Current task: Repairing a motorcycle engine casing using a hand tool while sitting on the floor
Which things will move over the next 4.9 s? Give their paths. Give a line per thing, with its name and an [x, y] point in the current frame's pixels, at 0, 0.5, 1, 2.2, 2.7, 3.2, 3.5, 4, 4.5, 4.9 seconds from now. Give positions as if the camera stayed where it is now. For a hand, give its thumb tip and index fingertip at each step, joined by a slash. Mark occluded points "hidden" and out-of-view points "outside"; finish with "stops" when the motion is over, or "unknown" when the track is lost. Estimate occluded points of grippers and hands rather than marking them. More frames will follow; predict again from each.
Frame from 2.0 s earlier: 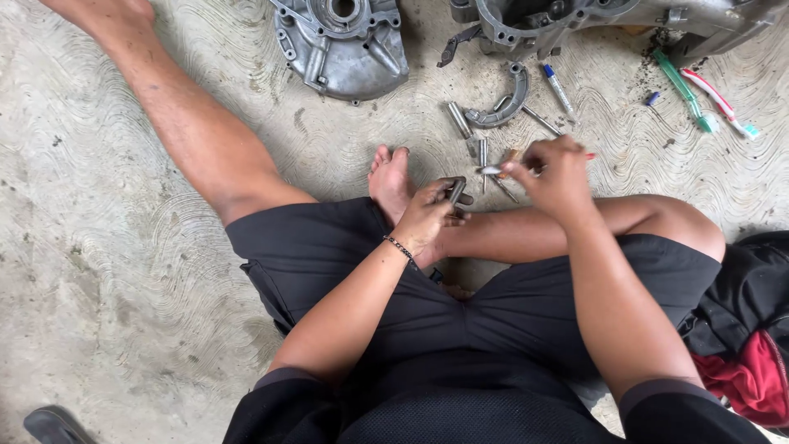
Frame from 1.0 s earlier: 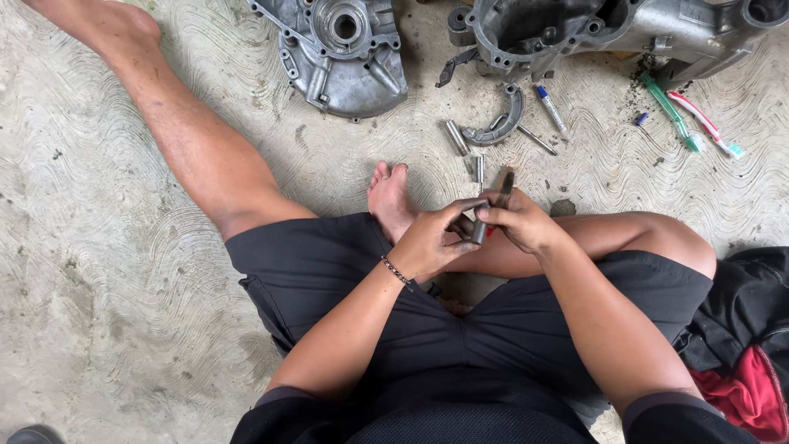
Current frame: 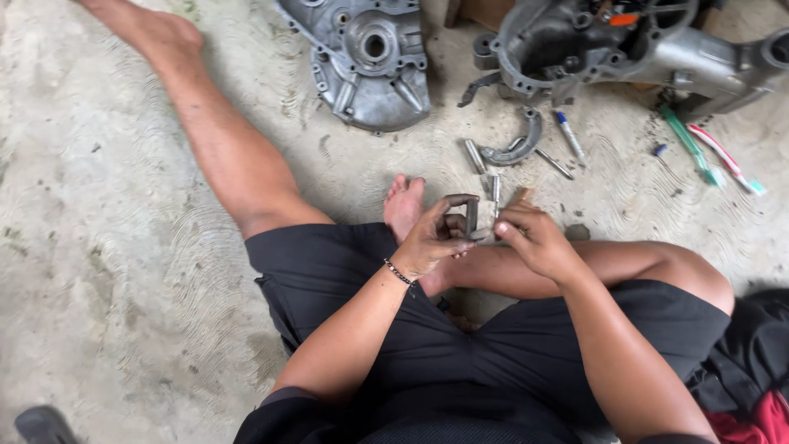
small wire brush with red handle: [497, 228] [510, 224] [519, 210] [503, 240] [514, 214] [515, 211] [517, 213] [521, 209] [506, 234] [506, 224]
dark metal cylindrical pin: [471, 218] [475, 228] [479, 234] [474, 230] [480, 234] [479, 234] [479, 234] [478, 236] [479, 241] [479, 247]
left hand: [475, 247]/[472, 201] [475, 255]/[479, 210] [480, 261]/[483, 217] [483, 257]/[476, 212] [490, 259]/[483, 216] [489, 258]/[482, 219] [488, 256]/[481, 222] [489, 259]/[482, 219] [489, 261]/[482, 221] [491, 271]/[482, 228]
right hand: [497, 223]/[496, 236] [501, 229]/[503, 229] [512, 207]/[518, 208] [494, 244]/[501, 242] [507, 216]/[511, 223] [509, 213]/[514, 215] [509, 219]/[512, 211] [514, 209]/[521, 216] [500, 231]/[505, 235] [505, 227]/[507, 225]

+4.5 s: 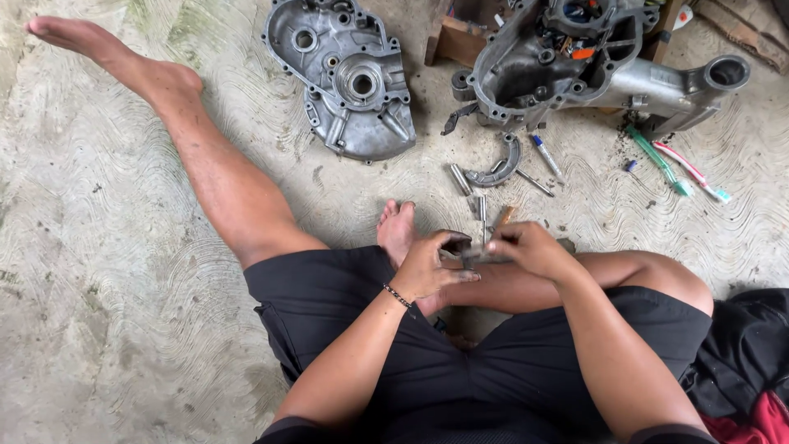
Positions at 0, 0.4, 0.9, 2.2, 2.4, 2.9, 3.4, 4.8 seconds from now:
small wire brush with red handle: [493, 250] [492, 241] [499, 236] [504, 250] [501, 251] [496, 230] [491, 226] [488, 253]
dark metal cylindrical pin: [467, 258] [468, 264] [471, 258] [466, 249] [469, 252] [460, 237] [459, 238] [461, 246]
left hand: [478, 276]/[469, 238] [481, 286]/[470, 246] [493, 280]/[481, 244] [476, 276]/[469, 233] [479, 281]/[475, 238] [474, 261]/[462, 218] [473, 260]/[459, 216] [473, 272]/[464, 232]
right hand: [487, 247]/[492, 251] [491, 243]/[493, 242] [496, 239]/[500, 239] [505, 250]/[510, 261] [493, 244]/[500, 256] [492, 236]/[482, 238] [494, 235]/[490, 227] [484, 261]/[479, 257]

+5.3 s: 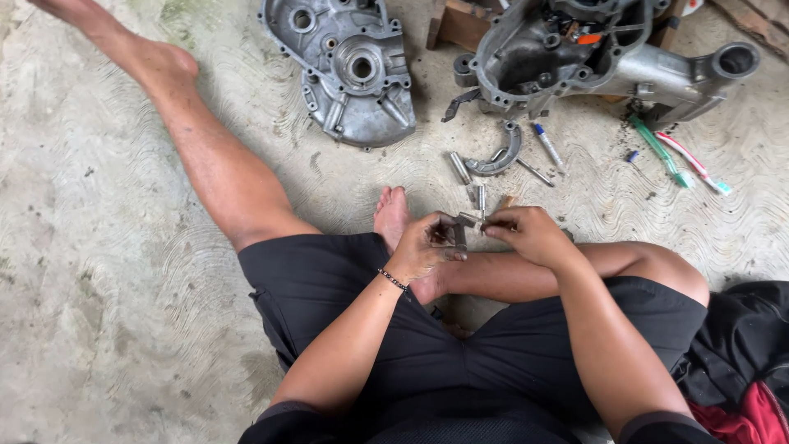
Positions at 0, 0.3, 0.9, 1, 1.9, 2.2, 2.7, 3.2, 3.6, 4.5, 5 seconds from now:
small wire brush with red handle: [489, 224] [488, 229] [483, 239] [487, 233] [494, 238] [494, 217] [494, 221] [477, 237] [483, 241] [474, 222] [474, 223]
dark metal cylindrical pin: [460, 239] [453, 233] [447, 220] [443, 218] [452, 227] [453, 223] [451, 222] [451, 234] [451, 236] [430, 209] [438, 217]
left hand: [467, 260]/[458, 229] [467, 251]/[456, 228] [461, 236]/[442, 208] [456, 234]/[438, 204] [461, 241]/[455, 208] [457, 244]/[452, 209] [454, 238]/[450, 207] [477, 243]/[472, 222] [470, 249]/[468, 232] [427, 215]/[435, 200] [445, 231]/[442, 203]
right hand: [487, 231]/[488, 225] [485, 240]/[483, 233] [477, 253]/[476, 247] [485, 249]/[480, 243] [488, 249]/[483, 237] [498, 228]/[497, 220] [496, 232]/[490, 227] [458, 247]/[464, 238] [468, 244]/[461, 229] [477, 228]/[466, 228] [477, 232]/[468, 230]

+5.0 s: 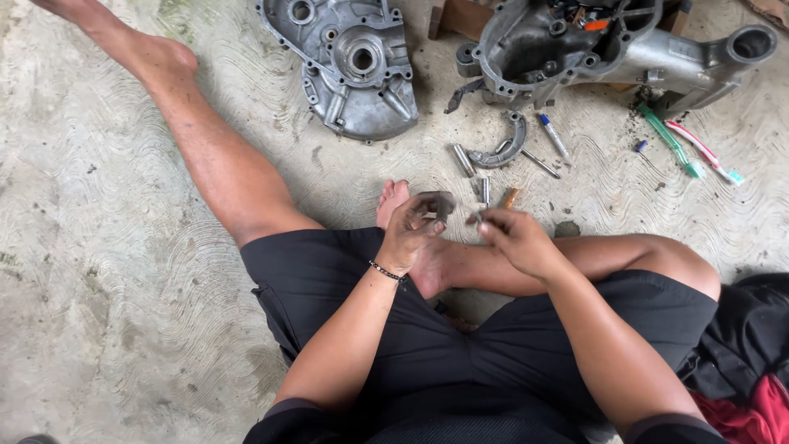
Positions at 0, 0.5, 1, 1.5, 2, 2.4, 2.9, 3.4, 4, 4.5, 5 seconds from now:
small wire brush with red handle: [478, 217] [486, 214] [484, 219] [489, 233] [487, 217] [488, 229] [497, 212] [499, 241] [493, 237] [495, 238] [497, 210]
dark metal cylindrical pin: [441, 211] [446, 212] [446, 214] [450, 215] [453, 217] [451, 219] [451, 218] stops
left hand: [448, 225]/[445, 196] [451, 229]/[446, 198] [456, 226]/[452, 200] [457, 231]/[452, 201] [461, 236]/[455, 205] stops
right hand: [482, 226]/[472, 224] [489, 220]/[481, 217] [485, 227]/[478, 220] [491, 243]/[482, 243] [490, 226]/[487, 217] [488, 238]/[482, 230] [498, 219]/[494, 208] [496, 251]/[488, 239] [496, 246]/[490, 236] [496, 243]/[490, 237] [500, 216]/[499, 208]

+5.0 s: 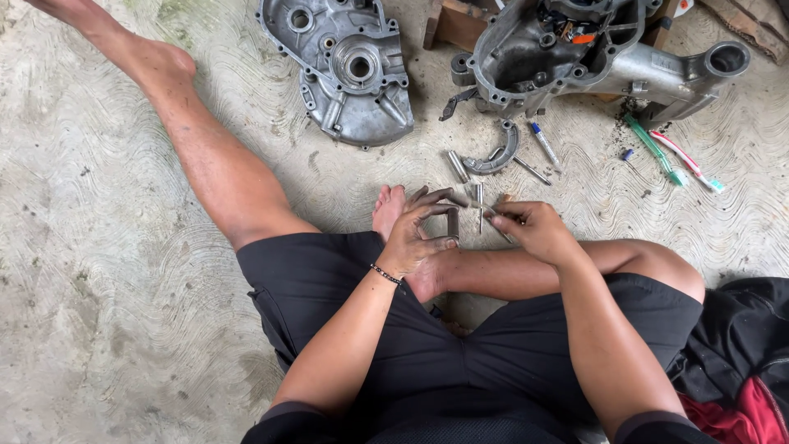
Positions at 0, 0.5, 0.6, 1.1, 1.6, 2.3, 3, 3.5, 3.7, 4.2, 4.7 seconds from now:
small wire brush with red handle: [491, 215] [491, 221] [490, 240] [490, 239] [488, 237] [491, 234] [490, 213] [488, 223] [490, 235] [490, 226] [486, 221]
right hand: [493, 221]/[492, 213] [494, 227]/[485, 222] [488, 245]/[478, 244] [490, 246]/[479, 241] [490, 246]/[481, 238] [489, 243]/[480, 231] [494, 221]/[488, 215] [490, 232]/[485, 225] [490, 246]/[481, 235] [490, 234]/[481, 229] [487, 228]/[479, 226]

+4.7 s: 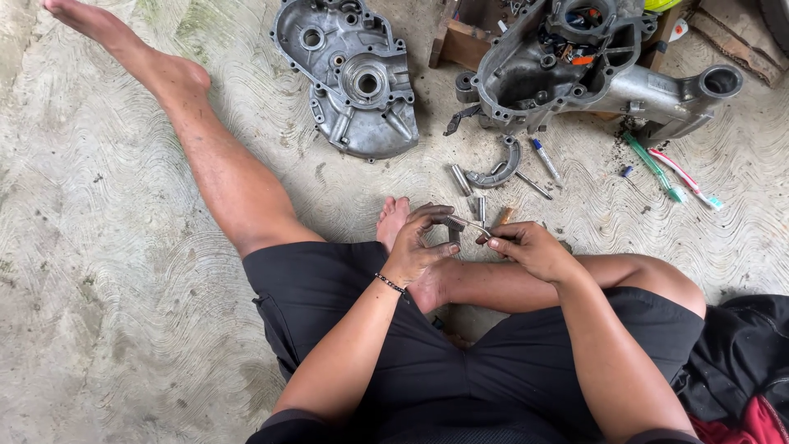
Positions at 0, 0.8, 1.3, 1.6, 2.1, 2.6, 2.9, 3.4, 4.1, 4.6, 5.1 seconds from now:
right hand: [489, 241]/[481, 239] [488, 247]/[482, 244] [492, 233]/[489, 229] [491, 239]/[492, 232] [494, 243]/[488, 237] [493, 253]/[487, 245] [495, 253]/[490, 252] [489, 247]/[486, 241] [496, 243]/[491, 240] [487, 249]/[483, 243] [490, 261]/[483, 255]

